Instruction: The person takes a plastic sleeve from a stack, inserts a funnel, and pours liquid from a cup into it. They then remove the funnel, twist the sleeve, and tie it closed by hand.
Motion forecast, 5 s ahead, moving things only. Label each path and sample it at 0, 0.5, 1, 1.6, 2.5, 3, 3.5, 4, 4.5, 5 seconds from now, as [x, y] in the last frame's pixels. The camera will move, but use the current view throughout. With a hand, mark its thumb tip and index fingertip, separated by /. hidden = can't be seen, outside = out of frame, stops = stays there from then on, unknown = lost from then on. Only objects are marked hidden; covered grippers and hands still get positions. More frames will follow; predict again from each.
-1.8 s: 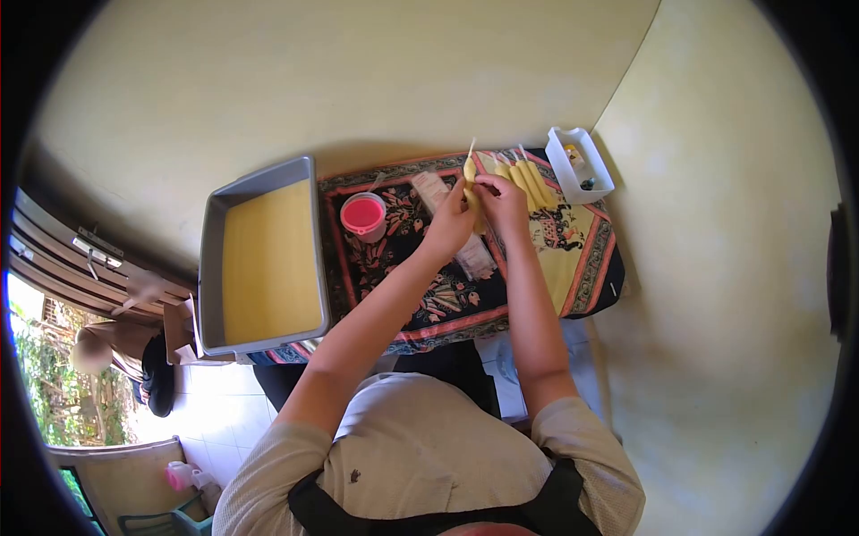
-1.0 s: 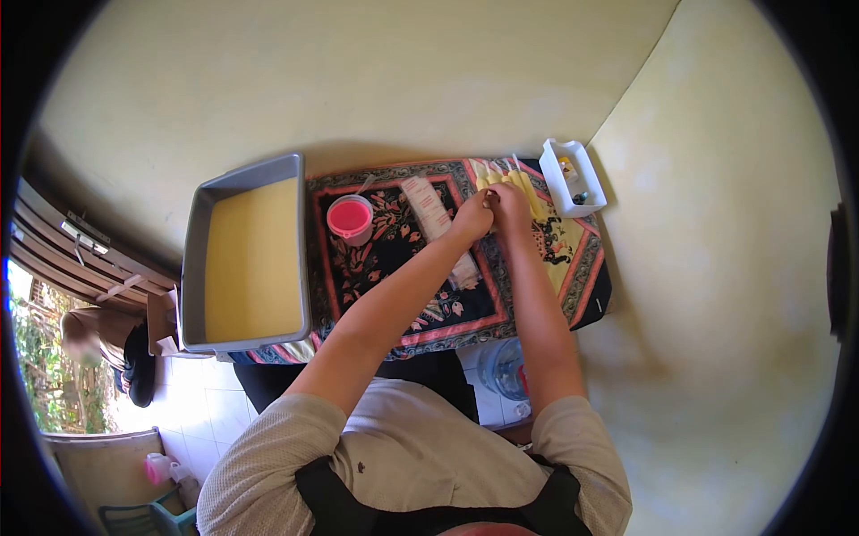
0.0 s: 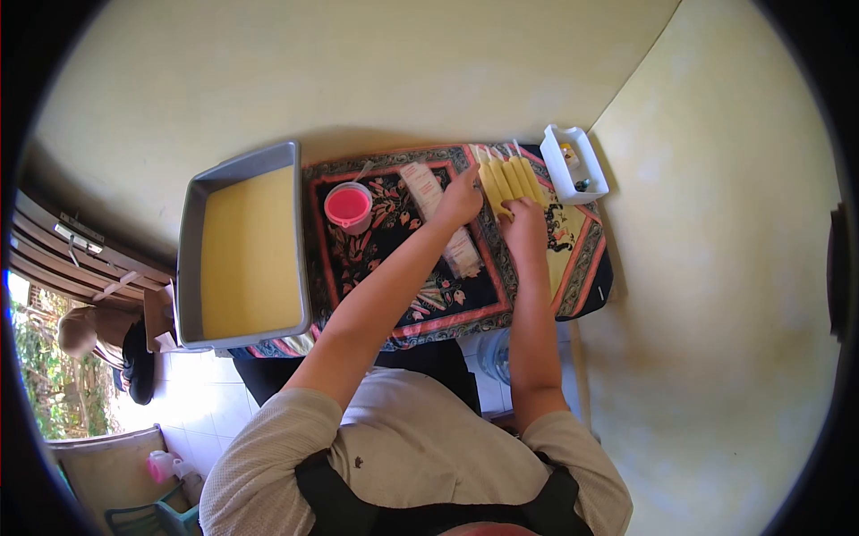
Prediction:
clear plastic sleeve: hidden hidden hidden hidden [465, 269] [471, 269] [457, 241] [231, 288] [170, 235] [186, 205]
left hand: [473, 189]/[477, 166] [451, 251]/[466, 236] [454, 259]/[463, 244] [463, 265]/[465, 246] [465, 272]/[475, 251] [463, 275]/[468, 263] [436, 287]/[440, 281] [216, 365]/[235, 363] [144, 288]/[155, 291] [140, 237]/[150, 238]
right hand: [503, 217]/[504, 207] [477, 271]/[475, 268] [469, 275]/[471, 270] [471, 276]/[472, 271] [472, 273]/[474, 272] [490, 273]/[491, 269] [493, 253]/[497, 243] [261, 179]/[263, 193] [210, 176]/[212, 173] [234, 186]/[238, 169]

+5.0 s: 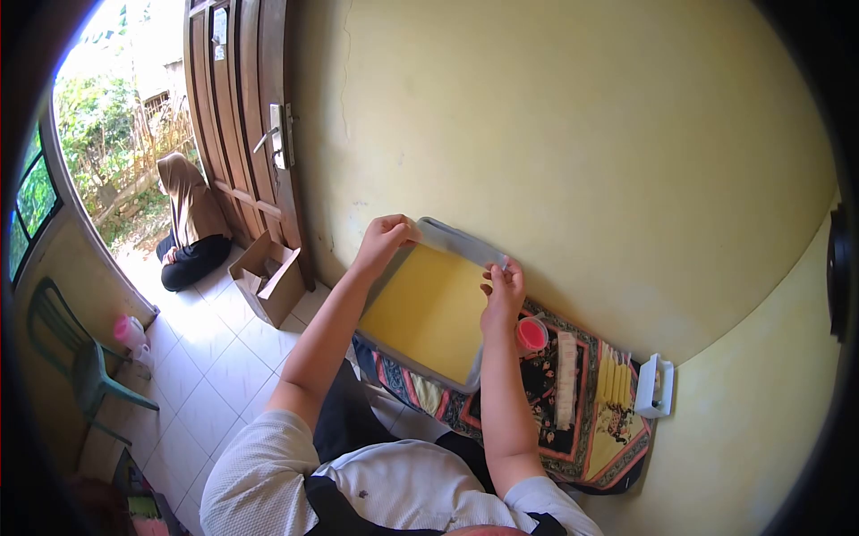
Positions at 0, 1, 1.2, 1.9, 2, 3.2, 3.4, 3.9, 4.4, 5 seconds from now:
clear plastic sleeve: [458, 245] [464, 266] [466, 269] [466, 268] [468, 269] [452, 282] [451, 280] [438, 265] [439, 278] [439, 285]
pink funnel: [532, 334] [532, 334] [532, 334] [532, 334] [532, 334] [532, 334] [532, 334] [530, 333] [545, 278] [491, 257]
left hand: [408, 226]/[413, 235] [458, 257]/[460, 259] [457, 256]/[462, 253] [461, 266]/[466, 252] [463, 268]/[467, 256] [455, 259]/[452, 254] [449, 251]/[447, 247] [437, 234]/[437, 230] [453, 250]/[454, 248] [455, 253]/[458, 250]
right hand: [495, 267]/[501, 258] [461, 276]/[469, 267] [458, 277]/[470, 267] [463, 276]/[473, 268] [465, 273]/[474, 269] [463, 273]/[467, 259] [506, 289]/[515, 277] [525, 350]/[534, 342] [535, 299]/[543, 292] [486, 278]/[493, 269]

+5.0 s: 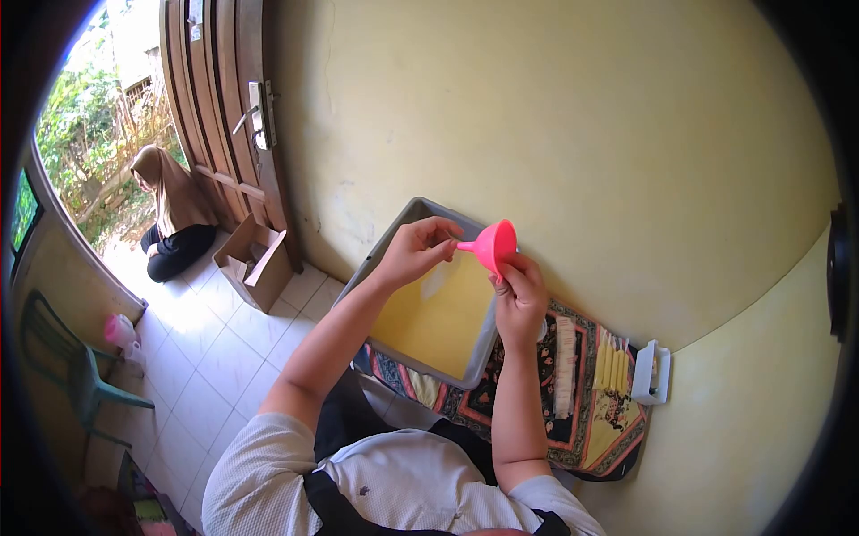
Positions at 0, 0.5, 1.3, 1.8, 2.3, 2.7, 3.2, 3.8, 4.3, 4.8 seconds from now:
clear plastic sleeve: [436, 277] [441, 263] [439, 267] [443, 294] [440, 277] [431, 268] [430, 275] stops
pink funnel: [494, 247] [485, 240] [475, 223] [477, 232] [433, 191] [425, 188] [433, 188] [436, 189] [443, 192] [456, 204]
clear plastic cup: [542, 328] [542, 328] [542, 328] [542, 328] [542, 328] [535, 314] [471, 288] [438, 290] [473, 255] [474, 196]
left hand: [454, 242]/[457, 238] [461, 245]/[456, 236] [458, 242]/[454, 223] [464, 252]/[463, 241] [434, 215]/[445, 214] [427, 209]/[438, 210] [433, 213]/[442, 213] [433, 215]/[441, 216] [438, 217]/[444, 222] [448, 227]/[452, 229]
right hand: [489, 272]/[497, 262] [481, 266]/[489, 260] [472, 246]/[479, 236] [468, 261]/[478, 230] [525, 326]/[561, 303] [517, 327]/[559, 308] [470, 308]/[476, 262] [452, 307]/[452, 267] [485, 267]/[516, 232] [501, 215]/[516, 164]

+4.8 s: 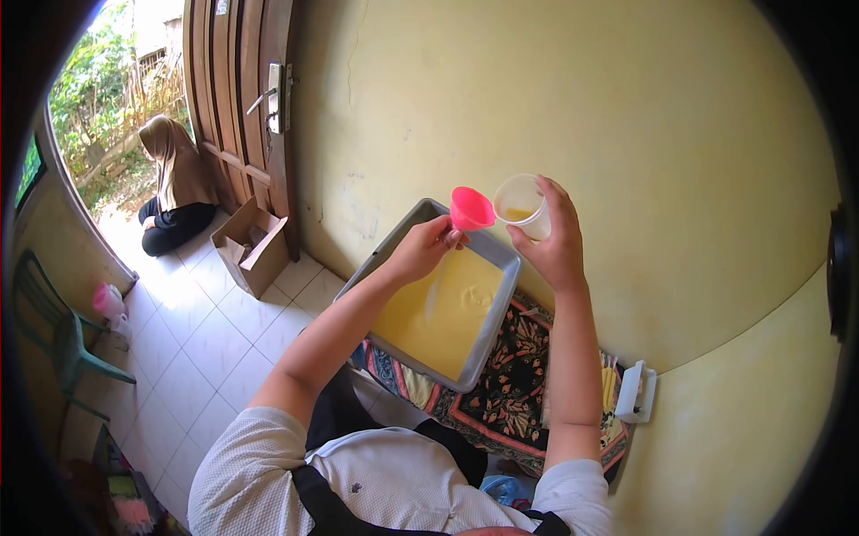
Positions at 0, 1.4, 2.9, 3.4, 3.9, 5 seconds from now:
clear plastic sleeve: [436, 281] [431, 278] [422, 277] stops
pink funnel: [470, 209] [467, 204] [452, 210] [453, 214] [451, 213] [446, 211]
clear plastic cup: [523, 205] [518, 199] [544, 200] [531, 185] [545, 222] [532, 216]
left hand: [460, 231]/[464, 233] [456, 226]/[465, 229] [442, 232]/[451, 231] [443, 237]/[454, 235] [439, 235]/[448, 234] [434, 233]/[443, 234]
right hand: [516, 225]/[538, 178] [506, 218]/[533, 176] [508, 227]/[528, 175] [485, 217]/[468, 193] [501, 237]/[530, 202] [497, 236]/[520, 193]

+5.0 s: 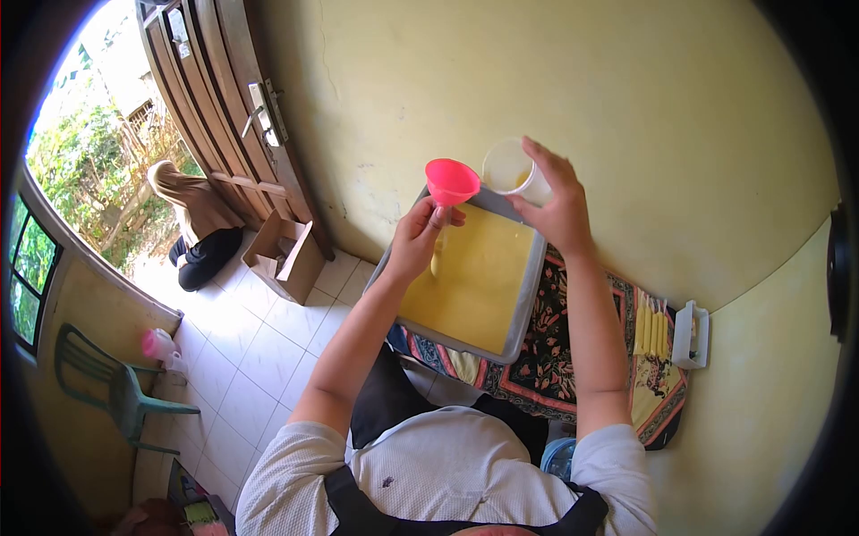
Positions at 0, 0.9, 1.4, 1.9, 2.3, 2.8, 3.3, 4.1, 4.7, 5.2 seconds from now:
pink funnel: [451, 181] [449, 182] [451, 182] [451, 182] [450, 184] [450, 185] [448, 184] [446, 185] [448, 189] [465, 202]
clear plastic cup: [515, 172] [509, 188] [486, 259] [511, 204] [493, 156] [492, 152] [495, 239] [562, 289] [558, 296] [558, 296]
right hand: [508, 197]/[520, 146] [503, 210]/[504, 166] [486, 277]/[473, 241] [507, 225]/[519, 177] [494, 177]/[468, 146] [494, 177]/[483, 140] [493, 254]/[494, 214] [553, 300]/[576, 294] [509, 238]/[535, 194] [482, 238]/[496, 232]

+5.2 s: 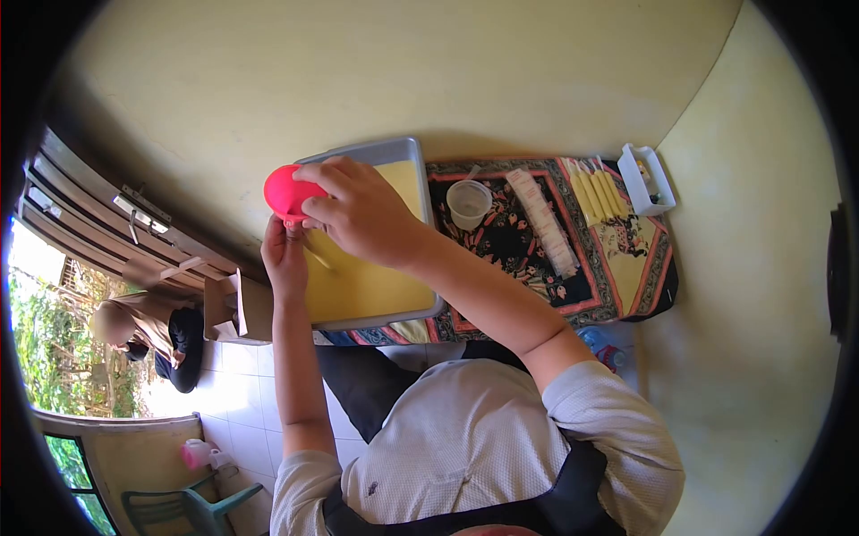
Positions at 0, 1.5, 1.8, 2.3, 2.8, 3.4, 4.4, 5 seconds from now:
pink funnel: [293, 193] [466, 201] stops
left hand: [291, 218]/[296, 202] [295, 225]/[300, 209] [270, 220]/[297, 201] [294, 219]/[320, 209] [300, 213]/[322, 216] [298, 206]/[316, 217] [306, 213]/[319, 228] [313, 213]/[328, 230]
right hand: [310, 223]/[318, 209] [303, 239]/[301, 225] [284, 222]/[291, 217] [293, 199]/[287, 211] [302, 196]/[291, 207] [310, 190]/[300, 206] [314, 201]/[318, 203] [318, 194]/[322, 193]

